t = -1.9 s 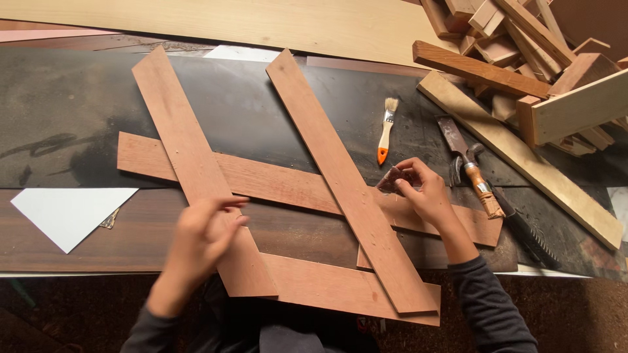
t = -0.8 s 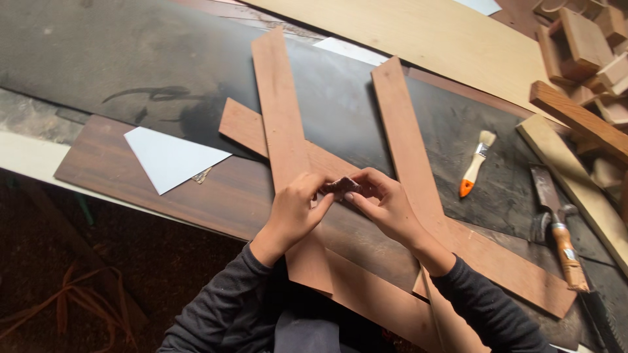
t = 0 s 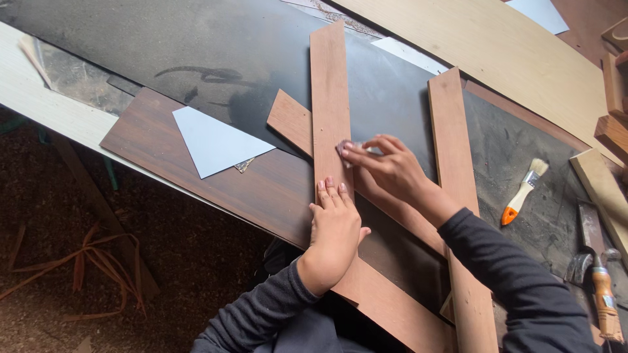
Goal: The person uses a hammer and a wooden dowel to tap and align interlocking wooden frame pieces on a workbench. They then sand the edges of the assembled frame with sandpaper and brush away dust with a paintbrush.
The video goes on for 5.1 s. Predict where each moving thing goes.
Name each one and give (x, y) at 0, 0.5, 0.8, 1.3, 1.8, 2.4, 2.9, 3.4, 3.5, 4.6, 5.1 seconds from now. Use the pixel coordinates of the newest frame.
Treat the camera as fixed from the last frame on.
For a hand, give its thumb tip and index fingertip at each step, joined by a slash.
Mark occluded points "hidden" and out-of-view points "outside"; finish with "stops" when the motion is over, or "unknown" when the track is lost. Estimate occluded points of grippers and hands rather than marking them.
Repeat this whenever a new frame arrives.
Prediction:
small piece of reddish-brown sandpaper: (346, 150) (346, 146) (348, 145) (350, 129) (349, 138) (343, 142) (341, 136) (336, 134) (337, 138) (312, 143) (320, 130)
left hand: (365, 232)/(339, 185) (370, 229)/(340, 184) (369, 230)/(341, 183) (367, 228)/(340, 187) (369, 229)/(343, 192) (368, 229)/(340, 190) (366, 229)/(338, 186) (364, 232)/(338, 190) (361, 219)/(339, 187) (368, 228)/(341, 192) (370, 229)/(342, 189)
right hand: (360, 160)/(344, 148) (360, 153)/(344, 149) (364, 151)/(348, 146) (361, 141)/(349, 138) (360, 146)/(346, 141) (357, 154)/(338, 141) (356, 152)/(335, 136) (352, 148)/(332, 133) (347, 157)/(330, 141) (326, 153)/(313, 144) (334, 143)/(318, 134)

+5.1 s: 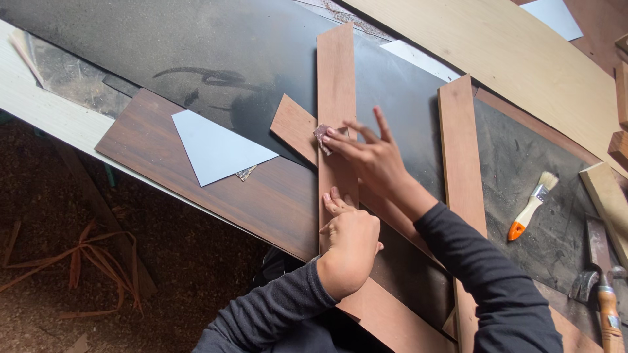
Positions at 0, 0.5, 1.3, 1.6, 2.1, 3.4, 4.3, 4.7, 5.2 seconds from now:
small piece of reddish-brown sandpaper: (325, 136) (326, 131) (320, 145) (333, 114) (324, 133) (319, 129) (332, 117) (348, 102) (346, 112)
right hand: (339, 151)/(323, 141) (342, 140)/(327, 131) (339, 165)/(318, 149) (348, 126)/(331, 116) (345, 141)/(326, 139) (340, 139)/(323, 132) (348, 120)/(332, 114) (360, 114)/(347, 106) (364, 125)/(346, 117)

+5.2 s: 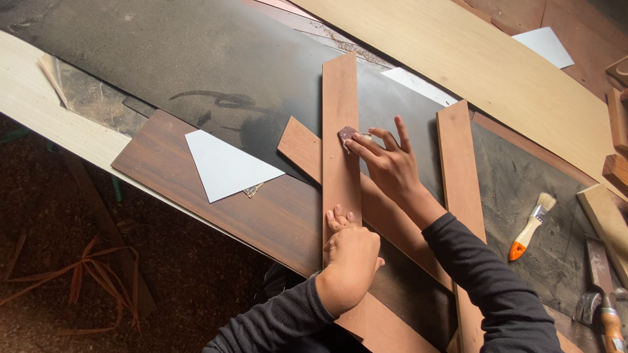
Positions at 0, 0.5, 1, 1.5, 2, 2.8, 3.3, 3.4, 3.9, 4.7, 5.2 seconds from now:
small piece of reddish-brown sandpaper: (347, 136) (328, 163) (332, 153) (334, 150) (327, 152) (336, 145) (320, 164) (312, 173) (303, 172) (295, 153) (298, 136)
left hand: (375, 262)/(347, 219) (376, 260)/(349, 220) (376, 261)/(348, 230) (375, 261)/(349, 225) (375, 263)/(350, 224) (378, 262)/(348, 227) (379, 260)/(347, 233) (382, 259)/(352, 247) (378, 261)/(348, 244) (377, 261)/(349, 251) (378, 258)/(347, 232)
right hand: (364, 148)/(348, 141) (344, 183)/(327, 173) (349, 170)/(333, 161) (355, 158)/(338, 154) (344, 161)/(330, 156) (351, 151)/(339, 148) (340, 169)/(326, 165) (335, 182)/(322, 179) (326, 181)/(311, 177) (303, 163)/(302, 164) (301, 147)/(308, 146)

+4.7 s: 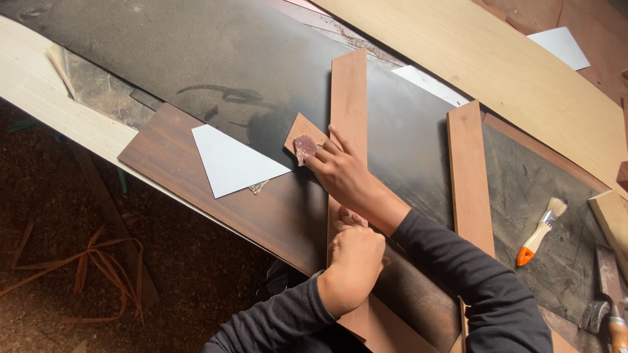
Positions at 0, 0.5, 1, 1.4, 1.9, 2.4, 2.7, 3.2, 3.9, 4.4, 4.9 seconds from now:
small piece of reddish-brown sandpaper: (304, 148) (308, 131) (308, 149) (310, 130) (293, 138) (308, 149) (298, 139) (305, 148) (313, 145) (314, 135) (307, 133)
left hand: (383, 260)/(355, 249) (384, 258)/(354, 230) (361, 237)/(337, 196) (355, 242)/(337, 193) (354, 238)/(336, 210) (354, 238)/(338, 214) (352, 234)/(338, 214) (346, 227)/(334, 202) (357, 240)/(339, 199) (355, 241)/(337, 190) (355, 241)/(337, 192)
right hand: (312, 158)/(312, 159) (311, 141)/(318, 141) (319, 166)/(317, 161) (320, 137)/(319, 132) (297, 152)/(298, 144) (311, 162)/(308, 154) (298, 152)/(302, 141) (310, 163)/(308, 156) (312, 162)/(315, 156) (317, 143)/(317, 138) (312, 150)/(310, 140)

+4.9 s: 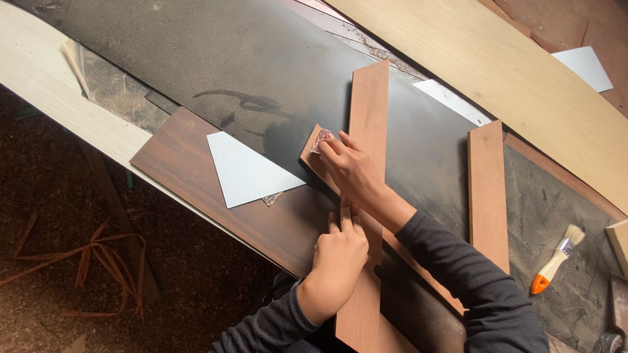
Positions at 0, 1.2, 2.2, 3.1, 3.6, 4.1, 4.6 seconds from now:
small piece of reddish-brown sandpaper: (322, 140) (327, 148) (322, 137) (327, 162) (314, 137) (320, 154) (314, 153)
left hand: (364, 255)/(349, 203) (366, 254)/(347, 224) (367, 244)/(347, 189) (366, 248)/(343, 196) (366, 247)/(345, 191) (363, 246)/(342, 197) (366, 245)/(342, 206)
right hand: (326, 158)/(325, 148) (336, 170)/(329, 155) (332, 156)/(326, 136) (332, 180)/(333, 168) (324, 158)/(314, 143) (324, 174)/(323, 166) (321, 171)/(318, 163)

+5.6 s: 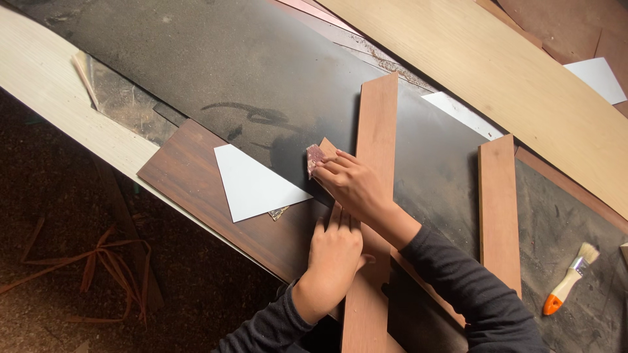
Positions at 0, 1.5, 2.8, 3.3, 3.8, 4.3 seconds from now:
small piece of reddish-brown sandpaper: (315, 159) (324, 152) (335, 156) (339, 161) (340, 171) (338, 158)
left hand: (370, 262)/(348, 215) (371, 262)/(351, 207) (371, 262)/(352, 204) (370, 261)/(351, 207) (369, 262)/(350, 207) (370, 261)/(352, 201)
right hand: (321, 179)/(318, 170) (333, 169)/(330, 162) (342, 170)/(338, 163) (345, 176)/(344, 171) (344, 183)/(346, 181) (344, 169)/(343, 164)

